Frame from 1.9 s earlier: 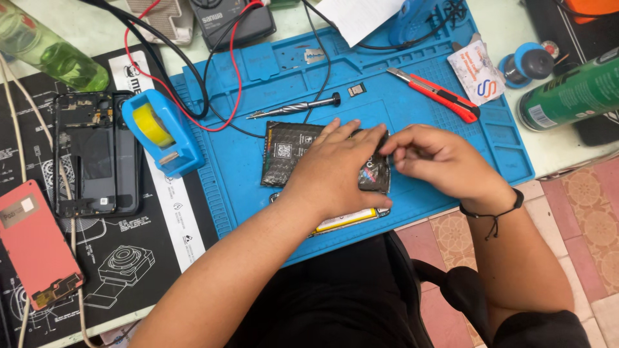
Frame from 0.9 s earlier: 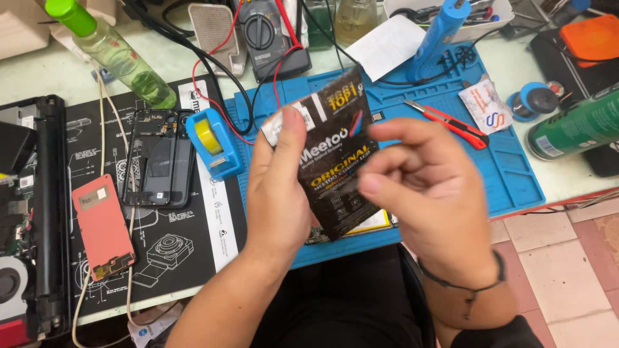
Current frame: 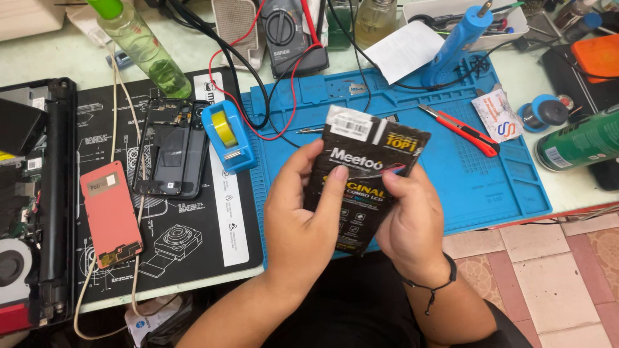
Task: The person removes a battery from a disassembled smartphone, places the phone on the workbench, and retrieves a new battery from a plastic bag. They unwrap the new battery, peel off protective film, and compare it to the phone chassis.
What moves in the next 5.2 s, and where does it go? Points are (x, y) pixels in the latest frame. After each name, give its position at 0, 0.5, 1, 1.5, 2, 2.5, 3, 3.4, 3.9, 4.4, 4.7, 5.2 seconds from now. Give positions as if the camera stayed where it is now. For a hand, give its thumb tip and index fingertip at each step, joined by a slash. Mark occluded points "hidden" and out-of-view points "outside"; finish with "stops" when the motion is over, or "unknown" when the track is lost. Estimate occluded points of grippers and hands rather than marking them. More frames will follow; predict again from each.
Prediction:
black Meetoo packaging pouch: (360, 182) (356, 178) (329, 200) (303, 219) (251, 213) (150, 150) (148, 161) stops
yellow-backed replacement phone screen: hidden hidden hidden (360, 208) (384, 186) (403, 158) (391, 221) (394, 208) (377, 202) (328, 182) (323, 181) (397, 240)
left hand: (344, 172)/(324, 142) (369, 207)/(319, 137) (347, 241)/(328, 156) (321, 256)/(320, 177) (264, 257)/(259, 170) (238, 189)/(180, 123) (319, 261)/(321, 251) (340, 267)/(342, 260) (337, 273)/(322, 204) (331, 248)/(320, 212) (321, 236)/(317, 209) (338, 268)/(329, 250)
right hand: (391, 172)/(376, 144) (378, 192)/(366, 164) (394, 206)/(382, 199) (408, 196)/(406, 193) (452, 185)/(436, 178) (453, 190)/(459, 168) (441, 211)/(453, 193) (461, 194)/(416, 161) (394, 196)/(380, 172) (369, 236)/(356, 205) (361, 246)/(357, 203) (375, 266)/(376, 234)

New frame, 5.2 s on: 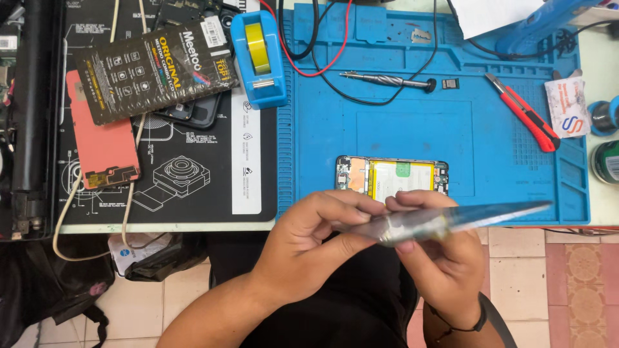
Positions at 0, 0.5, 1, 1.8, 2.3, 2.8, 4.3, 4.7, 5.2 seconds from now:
yellow-backed replacement phone screen: (435, 222) (430, 225) (423, 217) (425, 214) (423, 211) (423, 212) (423, 214) (419, 222) (262, 168)
left hand: (363, 239)/(358, 219) (358, 240)/(354, 218) (355, 239)/(350, 217) (356, 240)/(352, 220) (356, 239)/(350, 220) (359, 244)/(352, 224) (360, 247)/(351, 226) (355, 240)/(347, 220) (281, 208)/(263, 179)
right hand: (398, 244)/(409, 211) (379, 240)/(396, 205) (371, 233)/(384, 202) (372, 234)/(381, 213) (370, 236)/(380, 222) (371, 236)/(378, 222) (375, 239)/(379, 222) (375, 242)/(382, 215) (491, 112)/(502, 110)

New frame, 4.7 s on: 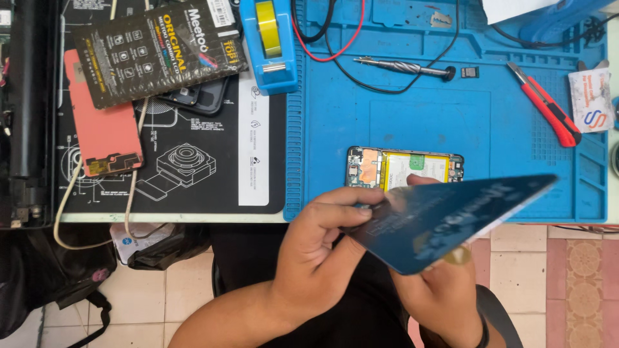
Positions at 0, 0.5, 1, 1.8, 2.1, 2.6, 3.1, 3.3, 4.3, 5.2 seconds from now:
yellow-backed replacement phone screen: (435, 218) (272, 158) (314, 140) (383, 178) (357, 203) (364, 246) (352, 252) (347, 256) (344, 260) (343, 265)
left hand: (366, 235)/(361, 214) (291, 201)/(272, 169) (314, 200)/(306, 183) (361, 297)/(351, 141) (390, 264)/(368, 157) (391, 260)/(378, 186) (383, 269)/(369, 202) (380, 268)/(362, 208) (378, 266)/(357, 211) (373, 267)/(363, 215)
right hand: (387, 237)/(396, 210) (509, 104)/(521, 102) (534, 79)/(542, 89) (449, 159)/(436, 143) (400, 173)/(391, 149) (394, 277)/(385, 264) (364, 262)/(370, 263) (360, 266)/(366, 267) (353, 269)/(362, 268) (348, 277)/(366, 279)

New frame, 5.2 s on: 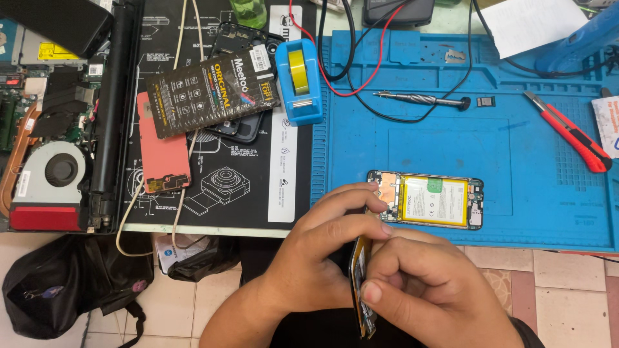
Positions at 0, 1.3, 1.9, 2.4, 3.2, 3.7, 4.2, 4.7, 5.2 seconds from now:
yellow-backed replacement phone screen: (362, 282) (357, 294) (334, 267) (351, 295) (355, 303) (343, 299) (308, 172) (293, 178) (296, 177)
left hand: (392, 287)/(381, 234) (390, 301)/(380, 235) (325, 302)/(372, 204) (336, 323)/(375, 291) (342, 325)/(371, 316) (336, 275)/(380, 297) (362, 234)/(361, 202) (364, 232)/(363, 222) (368, 237)/(366, 221)
right hand: (367, 294)/(384, 297) (365, 300)/(383, 289) (389, 257)/(401, 220) (373, 231)/(361, 214) (352, 264)/(368, 251) (374, 248)/(361, 241) (389, 213)/(399, 188) (392, 217)/(395, 210) (394, 231)/(395, 222)

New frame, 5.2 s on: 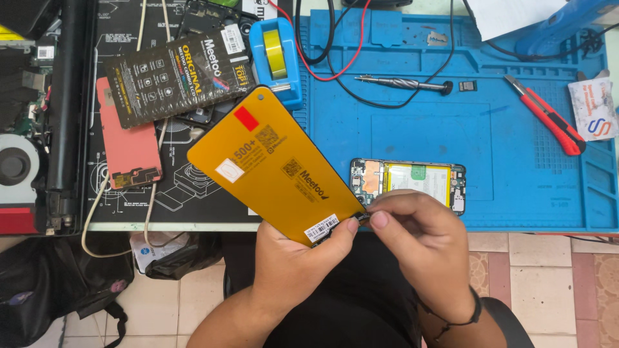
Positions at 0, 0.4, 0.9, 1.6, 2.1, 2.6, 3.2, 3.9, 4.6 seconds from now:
yellow-backed replacement phone screen: (276, 167) (286, 169) (294, 166) (303, 157) (303, 154) (305, 158) (315, 160) (348, 202) (573, 210)
left hand: (352, 226)/(349, 210) (354, 236)/(356, 222) (352, 232)/(353, 217) (352, 223)/(352, 206) (343, 213)/(343, 196) (337, 209)/(344, 193) (335, 201)/(328, 169) (347, 235)/(354, 204) (365, 225)/(383, 155)
right hand: (378, 218)/(379, 209) (389, 217)/(380, 213) (379, 227)/(370, 212) (382, 215)/(371, 207) (369, 214)/(365, 206) (373, 221)/(368, 209) (371, 223)/(373, 214) (418, 257)/(356, 202) (576, 277)/(512, 198)

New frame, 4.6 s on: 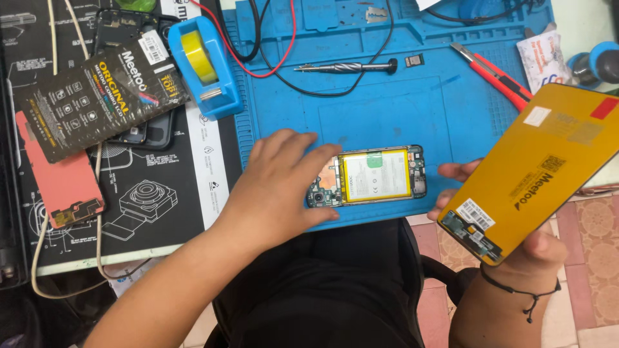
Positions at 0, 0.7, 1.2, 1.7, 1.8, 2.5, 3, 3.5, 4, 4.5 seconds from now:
yellow-backed replacement phone screen: (530, 172) (520, 169) (446, 148) (425, 162) (417, 168) (422, 228) (418, 219) (394, 156) (335, 163) (324, 166)
opened phone chassis with battery: (367, 176) (370, 175) (336, 159) (308, 181) (298, 193) (269, 221) (270, 204) (272, 185) (289, 178) (299, 176)
left hand: (332, 218)/(335, 145) (320, 181)/(327, 175) (281, 130)/(300, 152) (289, 240)/(269, 135) (286, 259)/(258, 139) (239, 298)/(279, 154) (265, 274)/(273, 136) (281, 252)/(271, 124) (303, 233)/(281, 133) (314, 227)/(293, 132)
right hand: (538, 239)/(474, 167) (522, 240)/(463, 160) (479, 195)/(418, 142) (483, 202)/(407, 143) (479, 209)/(403, 140) (471, 271)/(388, 197) (461, 272)/(388, 190) (375, 254)/(380, 158) (338, 240)/(339, 157) (335, 238)/(333, 160)

